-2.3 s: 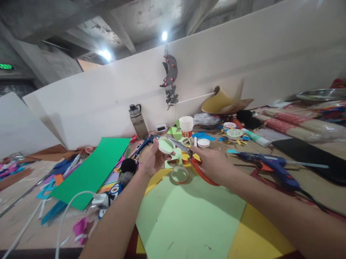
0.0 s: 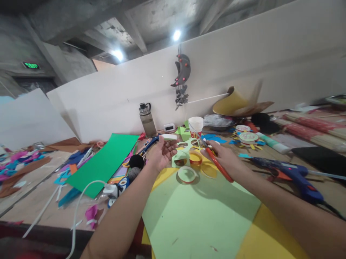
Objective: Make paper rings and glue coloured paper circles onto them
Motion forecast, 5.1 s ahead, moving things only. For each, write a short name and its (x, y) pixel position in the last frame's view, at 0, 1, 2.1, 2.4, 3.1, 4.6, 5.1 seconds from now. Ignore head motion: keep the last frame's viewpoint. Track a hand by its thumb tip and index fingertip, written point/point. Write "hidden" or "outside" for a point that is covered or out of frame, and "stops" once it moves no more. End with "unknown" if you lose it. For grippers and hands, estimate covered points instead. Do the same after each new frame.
scissors with red and yellow handles: (208, 149) (200, 204) (202, 201) stops
pale paper ring with green circle: (169, 137) (165, 143) (184, 155) (183, 155) (184, 156) (184, 158) (152, 136)
large red-patterned ring with green circle: (187, 175) (187, 175) (194, 159) (191, 156) (191, 153) (191, 154) (188, 166)
left hand: (162, 135)/(173, 138) (166, 146)/(163, 136) (187, 155)/(189, 148) (185, 153)/(185, 147) (183, 152)/(188, 147) (183, 151)/(189, 151) (143, 133)/(153, 131)
right hand: (202, 150)/(201, 144) (210, 201)/(199, 196) (197, 150)/(192, 150) (190, 163)/(187, 147) (191, 160)/(191, 148) (190, 158)/(190, 147) (186, 172)/(187, 159)

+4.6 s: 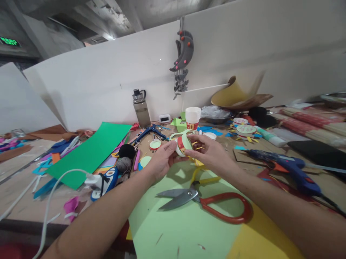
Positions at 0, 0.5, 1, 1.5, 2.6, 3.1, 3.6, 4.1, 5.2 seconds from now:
pale paper ring with green circle: (178, 147) (144, 123) (149, 132) (141, 134) (168, 147) (166, 141) (166, 143) (157, 138) (166, 142)
large red-patterned ring with green circle: (185, 145) (181, 157) (177, 176) stops
small red-patterned ring with green circle: (155, 145) (155, 145) (155, 145) (152, 147) (171, 144) (170, 139) (170, 141) (171, 144) (172, 140)
left hand: (176, 140)/(184, 140) (132, 119)/(145, 117) (141, 126)/(152, 125) (131, 129)/(140, 125) (165, 135)/(173, 136) (164, 133)/(170, 131) (165, 134)/(171, 132) (151, 132)/(158, 131) (163, 135)/(170, 130)
right hand: (184, 148)/(185, 137) (179, 162)/(181, 150) (185, 154)/(184, 154) (162, 149)/(160, 150) (177, 139)/(173, 134) (171, 147)/(168, 130) (171, 147)/(168, 133) (171, 150)/(168, 133) (172, 147)/(171, 129)

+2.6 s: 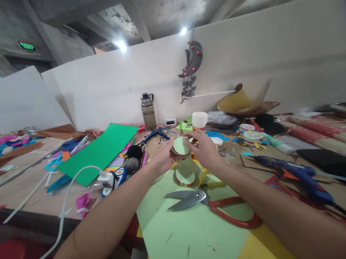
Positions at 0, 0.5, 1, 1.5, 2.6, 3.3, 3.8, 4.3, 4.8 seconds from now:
pale paper ring with green circle: (177, 149) (175, 143) (175, 145) (165, 140) (174, 144) (160, 135) (154, 133) (150, 132) (150, 133)
small red-patterned ring with green circle: (182, 145) (181, 141) (180, 142) (181, 146) (181, 142) (178, 161) (176, 161) hidden hidden
left hand: (173, 138)/(182, 138) (173, 136)/(179, 133) (174, 136)/(179, 135) (159, 133)/(167, 133) (172, 137)/(179, 133) (151, 127)/(164, 128) (145, 127)/(157, 125) (143, 128)/(153, 124) (143, 128)/(153, 125)
right hand: (185, 141)/(182, 137) (180, 148)/(177, 133) (180, 149)/(177, 135) (180, 152)/(177, 136) (181, 149)/(180, 132) (175, 166)/(176, 159) (171, 164)/(172, 156) (158, 169)/(155, 160) (162, 156)/(162, 160)

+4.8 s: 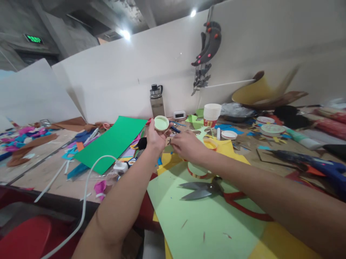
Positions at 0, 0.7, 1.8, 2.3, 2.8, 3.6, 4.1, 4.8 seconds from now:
pale paper ring with green circle: (161, 124) (189, 135) (189, 132) (192, 133) (194, 133) (194, 134) (199, 137) (196, 133)
green paper circle: (169, 149) (187, 133) (213, 155) (213, 155) (213, 155) (213, 155) (213, 155) hidden
yellow paper circle: hidden hidden (228, 153) (228, 153) (228, 153) (227, 152) (222, 137) (204, 134)
left hand: (153, 119)/(164, 116) (180, 125)/(192, 128) (180, 126)/(189, 129) (182, 127)/(191, 129) (183, 127)/(192, 130) (184, 127)/(192, 130) (191, 130)/(195, 132) (202, 139)/(196, 133)
right hand: (173, 147)/(173, 151) (193, 131)/(190, 132) (227, 148)/(224, 147) (235, 152)/(230, 149) (231, 156)/(225, 150) (230, 156)/(225, 152) (224, 133)/(226, 136) (211, 126)/(206, 134)

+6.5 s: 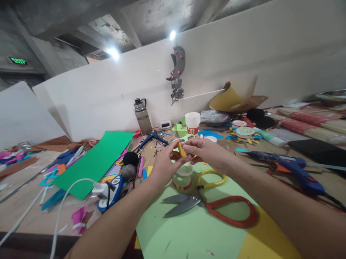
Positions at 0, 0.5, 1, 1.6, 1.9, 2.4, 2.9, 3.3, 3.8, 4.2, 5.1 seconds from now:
small red-patterned ring with green circle: (176, 152) (176, 151) (176, 151) (178, 151) (177, 151) (179, 152) (177, 151) (181, 145) (178, 144) (174, 144) (189, 151)
yellow paper circle: (182, 150) (181, 149) (181, 149) (182, 151) (181, 151) (183, 152) (181, 150) (184, 144) (181, 143) (178, 143) (195, 151)
blue hot glue gun: (288, 164) (288, 164) (288, 164) (288, 164) (288, 164) (288, 164) (288, 164) (284, 161) (280, 123) (214, 122) (209, 134)
left hand: (190, 158)/(183, 139) (190, 158)/(182, 137) (189, 158)/(182, 137) (186, 159)/(182, 139) (182, 157)/(182, 140) (187, 160)/(184, 142) (186, 157)/(182, 141) (190, 150)/(187, 135) (187, 149)/(182, 136) (184, 148)/(179, 136) (202, 157)/(194, 142)
right hand: (179, 149)/(182, 151) (182, 149)/(183, 149) (182, 149)/(183, 149) (184, 151)/(184, 148) (186, 151)/(185, 152) (186, 150)/(184, 144) (217, 144)/(215, 143) (277, 167)/(290, 168) (273, 141)/(274, 142) (208, 138)/(208, 135) (197, 148)/(203, 145)

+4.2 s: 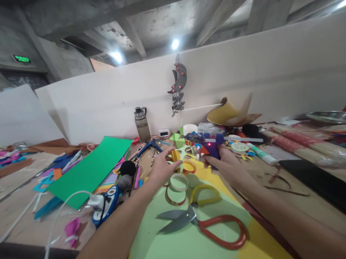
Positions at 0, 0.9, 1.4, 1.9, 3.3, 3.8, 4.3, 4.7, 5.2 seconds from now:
small red-patterned ring with green circle: (172, 157) (186, 166) (188, 168) (188, 168) (187, 167) (189, 166) (176, 157) (170, 153) (170, 153)
yellow paper circle: (176, 156) (191, 166) (193, 167) (193, 167) (192, 166) (193, 166) (179, 156) (173, 153) (173, 153)
blue hot glue gun: (211, 142) (205, 152) (205, 153) stops
left hand: (181, 161)/(177, 149) (198, 173)/(192, 156) (200, 178)/(194, 158) (200, 178)/(194, 158) (195, 176)/(194, 157) (192, 175)/(197, 158) (186, 163)/(180, 149) (179, 159)/(174, 146) (179, 159)/(174, 146)
right hand: (205, 155)/(205, 151) (194, 164)/(199, 160) (194, 164)/(198, 160) (194, 165)/(198, 159) (195, 167)/(196, 161) (197, 168)/(200, 159) unknown

